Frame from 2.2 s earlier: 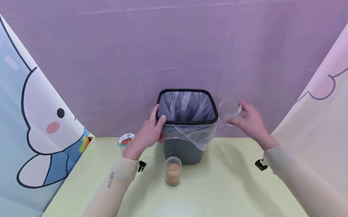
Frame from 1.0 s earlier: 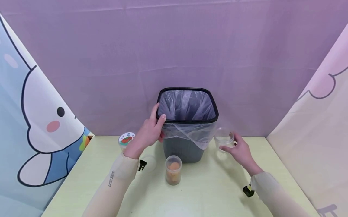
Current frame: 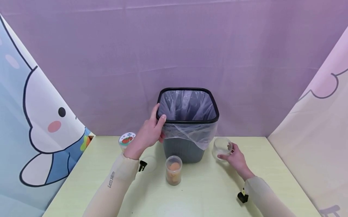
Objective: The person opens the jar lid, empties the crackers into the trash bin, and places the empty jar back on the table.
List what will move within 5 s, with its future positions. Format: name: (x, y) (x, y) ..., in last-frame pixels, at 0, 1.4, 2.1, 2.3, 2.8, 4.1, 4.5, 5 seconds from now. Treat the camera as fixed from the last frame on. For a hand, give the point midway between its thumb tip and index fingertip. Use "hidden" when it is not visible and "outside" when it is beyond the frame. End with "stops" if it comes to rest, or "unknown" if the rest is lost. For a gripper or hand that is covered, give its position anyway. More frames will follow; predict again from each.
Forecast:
clear jar of crackers: (174, 172) (174, 172) (174, 172) (174, 172) (174, 172) (173, 172) (177, 172) (186, 181)
translucent round jar lid: (174, 164) (174, 164) (174, 164) (174, 164) (174, 164) (173, 164) (178, 165) (187, 173)
right hand: (223, 150) (228, 152) (212, 159) (204, 162) (186, 169) (172, 171) (175, 171) (184, 180)

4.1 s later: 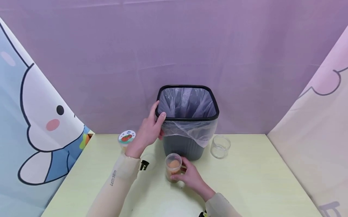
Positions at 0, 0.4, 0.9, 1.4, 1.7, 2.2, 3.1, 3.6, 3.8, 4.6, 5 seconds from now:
clear jar of crackers: (173, 169) (177, 169) (186, 178) (187, 189) stops
translucent round jar lid: (173, 162) (178, 163) (187, 171) (187, 182) stops
left hand: (161, 107) (161, 107) (161, 107) (159, 110) (156, 119) (163, 147) (187, 182) stops
right hand: (172, 168) (175, 169) (184, 177) (185, 188) stops

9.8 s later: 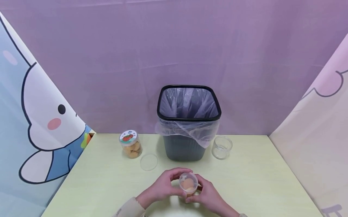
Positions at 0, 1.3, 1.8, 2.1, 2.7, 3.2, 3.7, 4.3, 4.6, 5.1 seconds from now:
translucent round jar lid: (189, 182) (188, 182) (188, 182) (188, 182) (188, 182) (189, 182) (189, 182) (187, 180) (177, 172) (163, 167)
left hand: (189, 182) (189, 183) (189, 183) (188, 183) (188, 182) (189, 183) (190, 183) (186, 179) (177, 172) (166, 167)

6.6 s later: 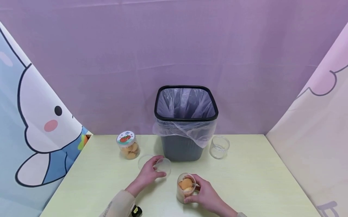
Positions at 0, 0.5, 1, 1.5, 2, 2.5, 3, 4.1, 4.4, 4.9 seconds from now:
clear jar of crackers: (185, 188) (186, 188) (186, 188) (186, 187) (186, 187) (186, 187) (186, 188) (186, 188) (190, 183) (205, 166)
left hand: (164, 166) (165, 167) (165, 166) (158, 153) (155, 144) (155, 127) (161, 115) (161, 108) stops
right hand: (182, 189) (183, 189) (182, 189) (183, 189) (183, 189) (183, 189) (183, 189) (183, 188) (188, 180) (203, 164)

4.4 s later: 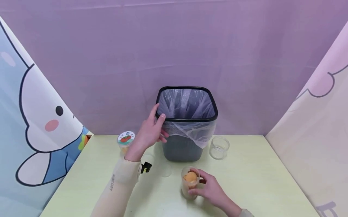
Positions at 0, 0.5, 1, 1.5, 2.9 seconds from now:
clear jar of crackers: (190, 183) (205, 166) (221, 151) (232, 136) (228, 104)
right hand: (188, 180) (203, 164) (220, 149) (229, 135) (226, 107)

